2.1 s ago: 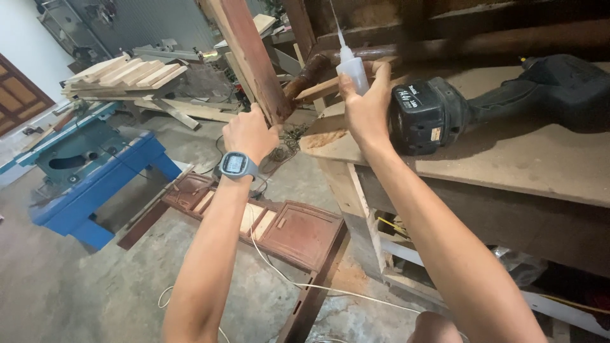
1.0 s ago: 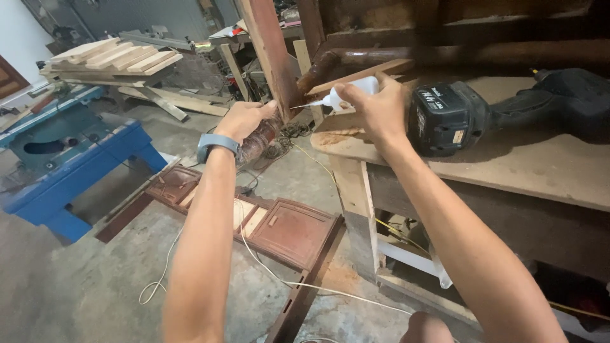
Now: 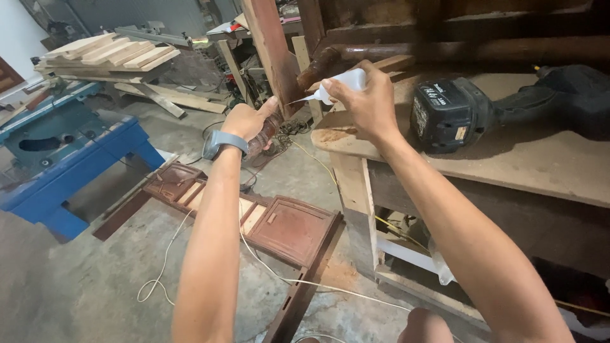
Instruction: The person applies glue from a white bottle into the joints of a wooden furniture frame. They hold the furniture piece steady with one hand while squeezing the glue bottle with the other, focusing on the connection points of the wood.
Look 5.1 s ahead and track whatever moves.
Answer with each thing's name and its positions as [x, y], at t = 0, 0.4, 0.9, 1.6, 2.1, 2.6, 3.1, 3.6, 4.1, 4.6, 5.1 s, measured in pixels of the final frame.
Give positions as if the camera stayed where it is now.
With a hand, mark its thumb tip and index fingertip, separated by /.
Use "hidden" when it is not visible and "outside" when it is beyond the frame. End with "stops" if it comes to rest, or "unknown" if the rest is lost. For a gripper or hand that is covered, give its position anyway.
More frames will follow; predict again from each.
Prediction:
white glue bottle with needle nozzle: [341, 85] [340, 85] [340, 83] [338, 88] [338, 89] [352, 67] [346, 46] [338, 46] [338, 41] [359, 87] [366, 99]
left hand: [277, 97]/[248, 121] [277, 97]/[248, 121] [277, 96]/[248, 121] [277, 95]/[247, 120] [276, 95]/[248, 122] [278, 97]/[250, 122] [279, 102]/[259, 125] stops
right hand: [324, 80]/[345, 89] [321, 82]/[341, 85] [321, 80]/[344, 84] [320, 85]/[344, 90] [320, 85]/[349, 92] [332, 57]/[352, 63] [330, 36]/[347, 46] [325, 35]/[340, 44] [322, 30]/[338, 44] [345, 95]/[370, 76] [354, 111]/[375, 91]

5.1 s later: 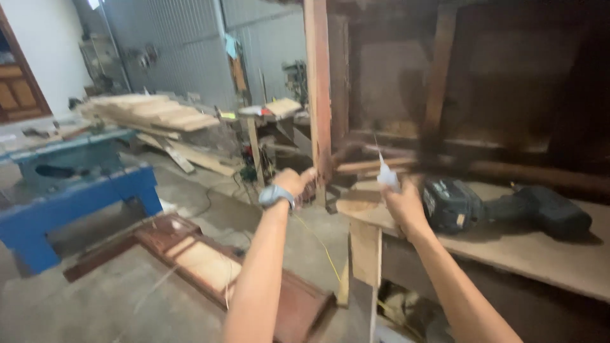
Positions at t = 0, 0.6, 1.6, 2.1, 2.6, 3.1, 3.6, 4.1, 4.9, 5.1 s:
white glue bottle with needle nozzle: [389, 181] [389, 180] [391, 177] [393, 175] [389, 179] [382, 181] [377, 170] stops
left hand: [316, 168]/[299, 185] [319, 163]/[307, 169] [320, 170]/[310, 182] [327, 163]/[311, 177] [332, 165]/[311, 178] [317, 207]/[312, 169] [312, 195]/[312, 160] [317, 197]/[313, 169] [320, 202]/[314, 172] [318, 201]/[313, 163]
right hand: [380, 187]/[395, 176] [383, 186]/[390, 177] [384, 181]/[395, 176] [386, 180]/[396, 176] [384, 184]/[399, 176] [379, 180]/[386, 174] [366, 169]/[376, 167] stops

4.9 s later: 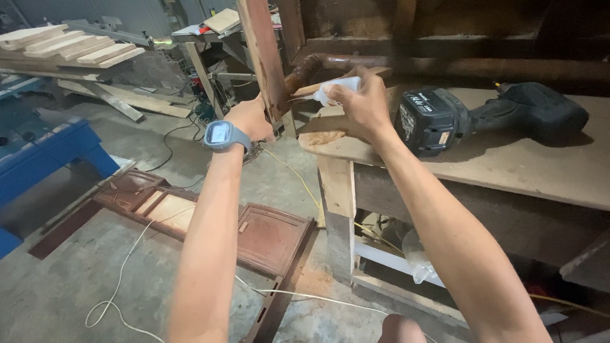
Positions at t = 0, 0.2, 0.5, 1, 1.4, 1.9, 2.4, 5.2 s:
white glue bottle with needle nozzle: [339, 91] [340, 90] [341, 92] [340, 96] [343, 93] [350, 103] [351, 109] hidden
left hand: [277, 142]/[264, 105] [274, 141]/[261, 93] [275, 140]/[262, 93] [277, 141]/[263, 99] [275, 139]/[262, 99] [278, 125]/[276, 106] [265, 105]/[260, 107] unknown
right hand: [326, 89]/[335, 84] [326, 89]/[336, 83] [326, 91]/[335, 85] [328, 94]/[338, 89] [332, 92]/[343, 85] [341, 98]/[348, 95] [344, 99]/[353, 97] unknown

